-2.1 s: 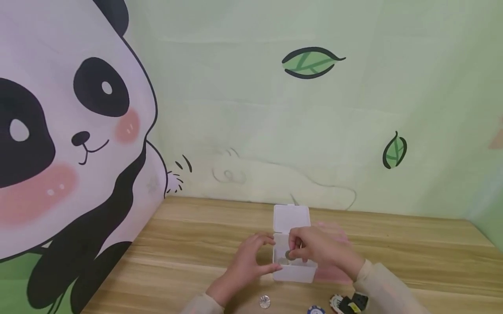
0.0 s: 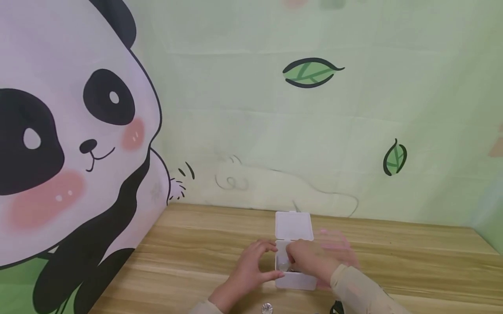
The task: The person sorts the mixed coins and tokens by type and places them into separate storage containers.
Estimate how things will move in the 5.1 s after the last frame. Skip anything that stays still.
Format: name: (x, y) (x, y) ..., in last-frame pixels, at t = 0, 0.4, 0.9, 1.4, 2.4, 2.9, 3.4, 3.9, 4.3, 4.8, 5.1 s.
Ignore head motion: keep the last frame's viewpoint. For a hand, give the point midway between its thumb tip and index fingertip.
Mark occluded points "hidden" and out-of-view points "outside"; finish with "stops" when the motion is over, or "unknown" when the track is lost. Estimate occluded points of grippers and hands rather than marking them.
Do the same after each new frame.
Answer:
right hand: (287, 256) (287, 252) (279, 265) (270, 293) stops

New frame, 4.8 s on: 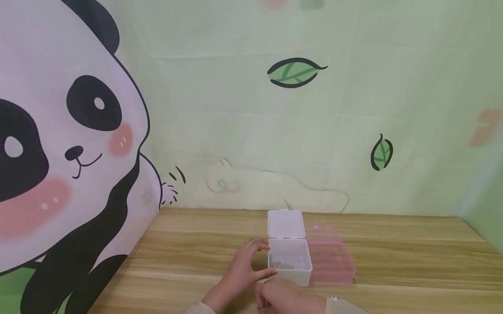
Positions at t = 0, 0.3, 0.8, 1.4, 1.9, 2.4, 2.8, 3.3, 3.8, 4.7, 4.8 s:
silver coin: (265, 305) (267, 303) (271, 300) (277, 281) (283, 261) (284, 261) (283, 262) hidden hidden hidden hidden
right hand: (259, 297) (260, 294) (267, 286) (272, 268) (279, 251) (281, 251) stops

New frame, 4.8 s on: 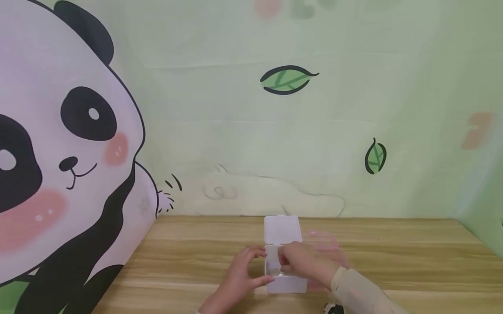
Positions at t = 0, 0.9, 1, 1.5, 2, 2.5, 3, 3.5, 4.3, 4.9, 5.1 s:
left hand: (266, 257) (270, 253) (272, 254) (290, 267) (303, 280) (311, 290) (308, 300) (304, 302) (302, 300) (304, 300) (306, 300)
right hand: (279, 259) (280, 254) (282, 252) (296, 251) (312, 252) (327, 252) stops

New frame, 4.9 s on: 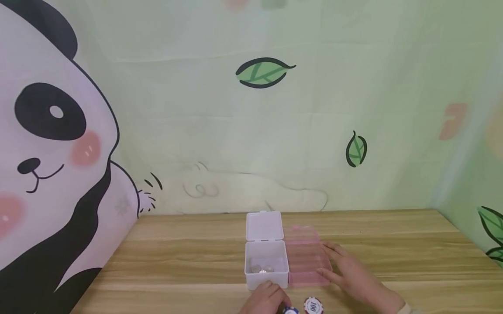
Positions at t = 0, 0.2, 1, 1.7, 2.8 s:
blue poker chip: (291, 311) (293, 311) (296, 286) (300, 261) (302, 272)
left hand: (284, 296) (286, 296) (289, 276) (293, 253) (294, 250)

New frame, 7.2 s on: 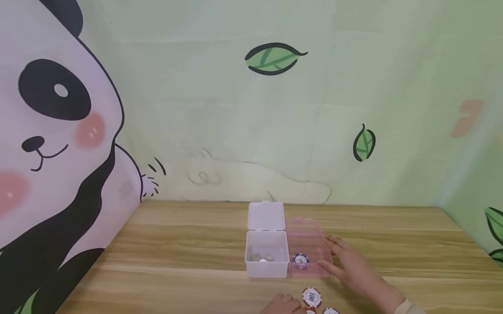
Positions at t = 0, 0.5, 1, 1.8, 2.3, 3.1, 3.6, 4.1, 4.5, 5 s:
green poker chip: hidden (300, 309) (298, 264) (307, 250) (308, 255) stops

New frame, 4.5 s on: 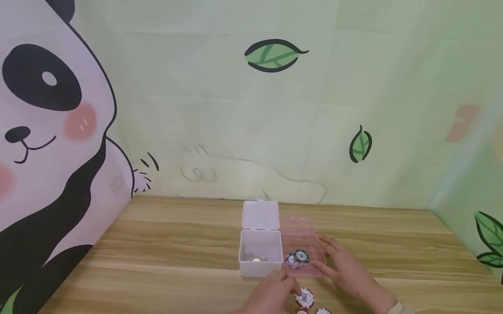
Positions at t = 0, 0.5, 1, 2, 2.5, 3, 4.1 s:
red poker chip marked 5: (302, 312) (302, 312) (302, 312) (301, 313) (299, 313) (299, 308) (297, 273)
left hand: (294, 294) (291, 296) (291, 297) (291, 298) (290, 298) (292, 298) (291, 264)

